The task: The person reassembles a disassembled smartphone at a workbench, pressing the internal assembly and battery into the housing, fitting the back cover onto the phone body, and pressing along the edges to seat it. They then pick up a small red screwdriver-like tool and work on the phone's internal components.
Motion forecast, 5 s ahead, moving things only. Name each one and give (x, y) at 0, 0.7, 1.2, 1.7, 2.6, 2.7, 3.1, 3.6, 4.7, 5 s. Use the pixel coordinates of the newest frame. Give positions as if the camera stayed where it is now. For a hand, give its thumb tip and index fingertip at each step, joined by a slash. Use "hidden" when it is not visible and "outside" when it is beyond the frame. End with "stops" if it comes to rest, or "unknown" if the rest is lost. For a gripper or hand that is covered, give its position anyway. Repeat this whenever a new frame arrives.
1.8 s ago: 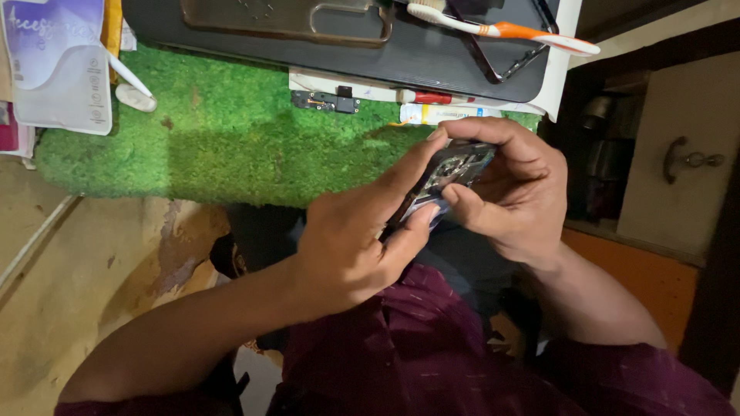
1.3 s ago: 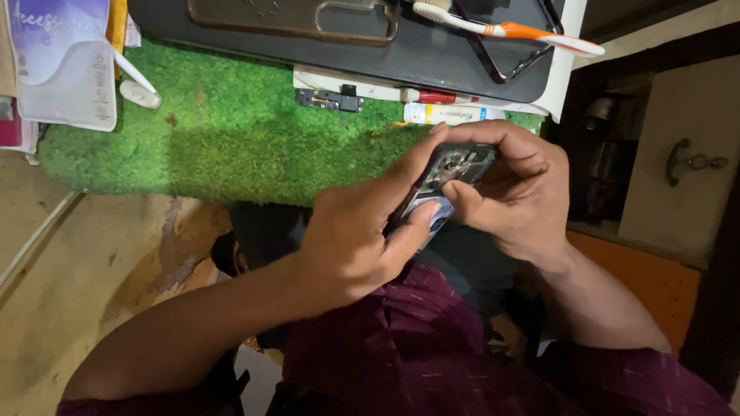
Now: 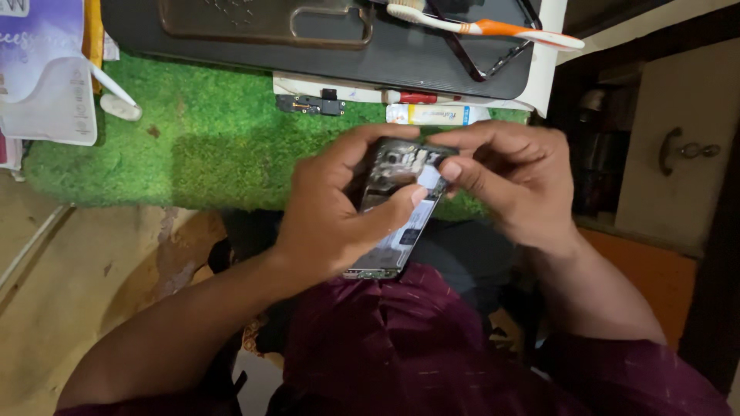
opened smartphone with exposed battery: (398, 209) (387, 192) (386, 190) (379, 196) (406, 182) (416, 183) (410, 177) (409, 184) (405, 196) (406, 199)
left hand: (417, 195)/(416, 138) (407, 198)/(386, 141) (410, 198)/(385, 146) (401, 201)/(384, 135) (385, 171)/(389, 114) (391, 168)/(402, 138) (391, 162)/(394, 137) (410, 191)/(409, 153) (418, 208)/(414, 171) (420, 210)/(417, 173)
right hand: (449, 165)/(440, 144) (433, 197)/(435, 154) (427, 199)/(431, 159) (424, 201)/(422, 145) (421, 178)/(436, 151) (426, 174)/(435, 147) (419, 162)/(435, 145) (411, 187)/(426, 168) (423, 199)/(439, 181) (425, 202)/(441, 188)

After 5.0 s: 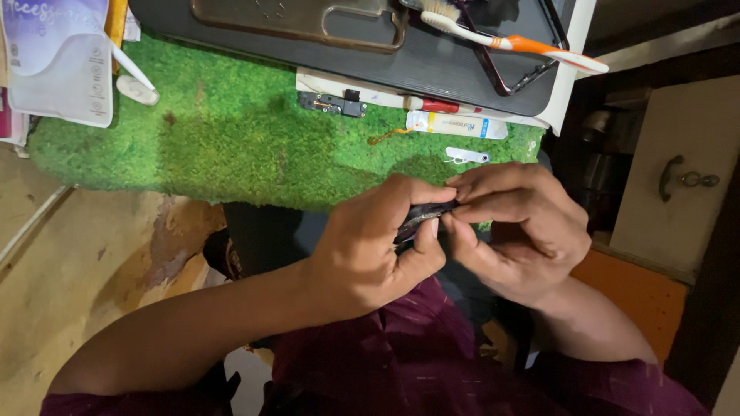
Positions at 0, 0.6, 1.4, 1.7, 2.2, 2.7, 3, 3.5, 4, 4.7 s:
right hand: (446, 219)/(464, 207) (437, 224)/(460, 212) (429, 226)/(458, 214) (431, 228)/(459, 218) (432, 227)/(456, 218) (433, 227)/(456, 218) (432, 229)/(456, 223) (428, 216)/(453, 216) (429, 222)/(464, 237) (429, 214)/(459, 228)

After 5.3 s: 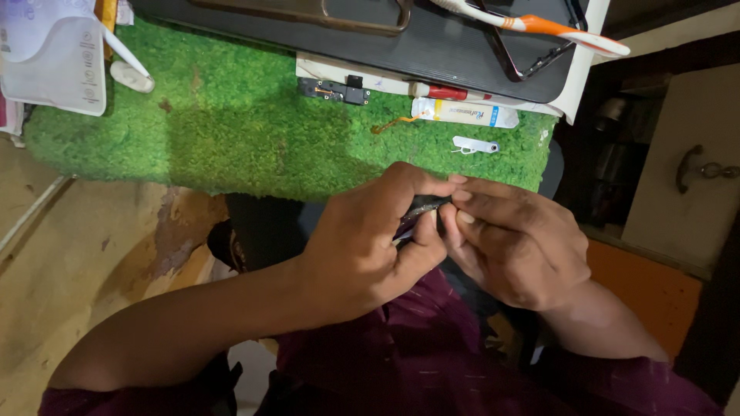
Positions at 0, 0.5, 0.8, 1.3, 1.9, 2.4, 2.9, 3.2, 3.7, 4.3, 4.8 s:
opened smartphone with exposed battery: (425, 207) (426, 212) (425, 214) (437, 199) (429, 201) (436, 164) (456, 209) (461, 204) (459, 220) (456, 218) (456, 212)
left hand: (442, 218)/(444, 189) (447, 220)/(442, 193) (447, 220)/(443, 192) (419, 192)/(423, 162) (422, 175)/(422, 159) (413, 141)/(430, 134) (445, 190)/(461, 133) (453, 219)/(471, 118) (449, 222)/(469, 124) (447, 220)/(459, 118) (453, 210)/(460, 106)
right hand: (438, 203)/(469, 215) (435, 208)/(469, 221) (437, 209)/(469, 224) (446, 184)/(468, 164) (441, 191)/(460, 170) (451, 175)/(466, 152) (472, 165)/(477, 143) (478, 162)/(484, 140) (484, 157)/(483, 159) (460, 178)/(467, 156) (493, 159)/(488, 139)

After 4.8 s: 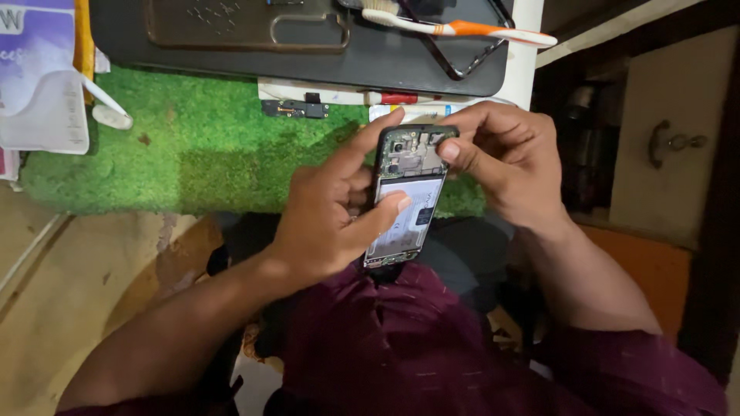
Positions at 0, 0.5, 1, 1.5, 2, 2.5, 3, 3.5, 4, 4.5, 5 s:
opened smartphone with exposed battery: (408, 198) (410, 196) (329, 144) (330, 152) (357, 176) stops
thin orange flex cable: (360, 125) (360, 125) (360, 125) (360, 125) (360, 125) (360, 125) (363, 139) (366, 152) (369, 166) (370, 164) (378, 158)
left hand: (408, 197)/(400, 101) (405, 195)/(397, 104) (314, 132)/(286, 59) (318, 148)/(328, 96) (379, 176)/(381, 118) (337, 125)/(336, 118) (351, 125)/(342, 133) (355, 161)/(348, 159) (359, 170)/(347, 173) (355, 173)/(345, 177) (372, 169)/(363, 160)
right hand: (446, 149)/(440, 131) (420, 152)/(436, 134) (639, 78)/(616, 85) (588, 72)/(579, 82) (444, 147)/(457, 121) (406, 207)/(409, 135) (403, 218)/(416, 136) (401, 205)/(413, 125) (393, 204)/(404, 146) (389, 172)/(391, 162) (396, 177)/(395, 163)

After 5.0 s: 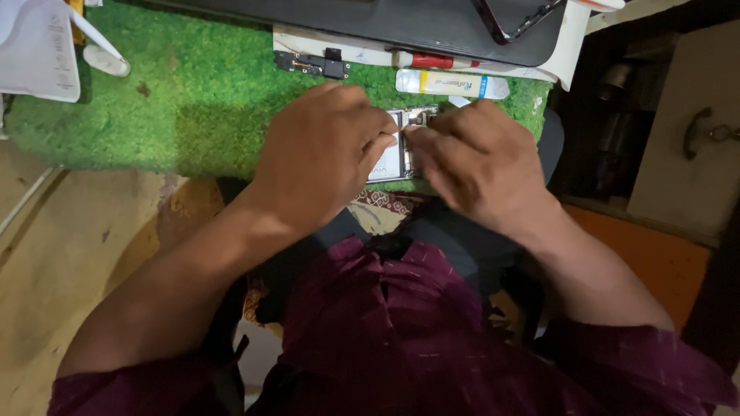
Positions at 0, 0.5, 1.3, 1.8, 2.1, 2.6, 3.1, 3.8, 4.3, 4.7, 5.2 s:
left hand: (394, 141)/(384, 130) (398, 135)/(388, 128) (399, 131)/(390, 125) (394, 132)/(388, 125) (401, 135)/(392, 123) (394, 134)/(392, 124) (395, 132)/(389, 128) (391, 131)/(388, 127) (391, 132)/(391, 125) (397, 131)/(387, 129) (385, 129)/(392, 124)
right hand: (419, 151)/(419, 136) (431, 142)/(433, 126) (417, 152)/(420, 137) (420, 151)/(420, 134) (418, 152)/(418, 137) (417, 167)/(413, 135) (430, 146)/(427, 135) (414, 150)/(419, 139) (425, 168)/(411, 136) (424, 152)/(423, 140) (422, 153)/(423, 138)

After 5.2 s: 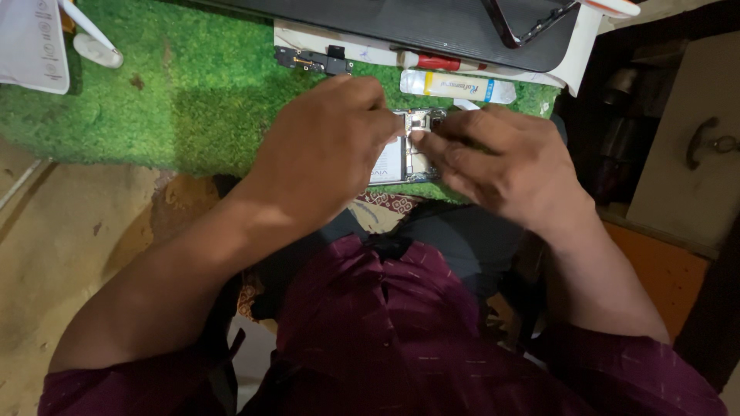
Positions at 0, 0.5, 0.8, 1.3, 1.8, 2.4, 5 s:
right hand: (425, 156)/(427, 141) (421, 163)/(418, 142) (425, 169)/(415, 138) (433, 160)/(422, 142) (426, 157)/(424, 140) (423, 156)/(417, 138) (555, 71)/(566, 73)

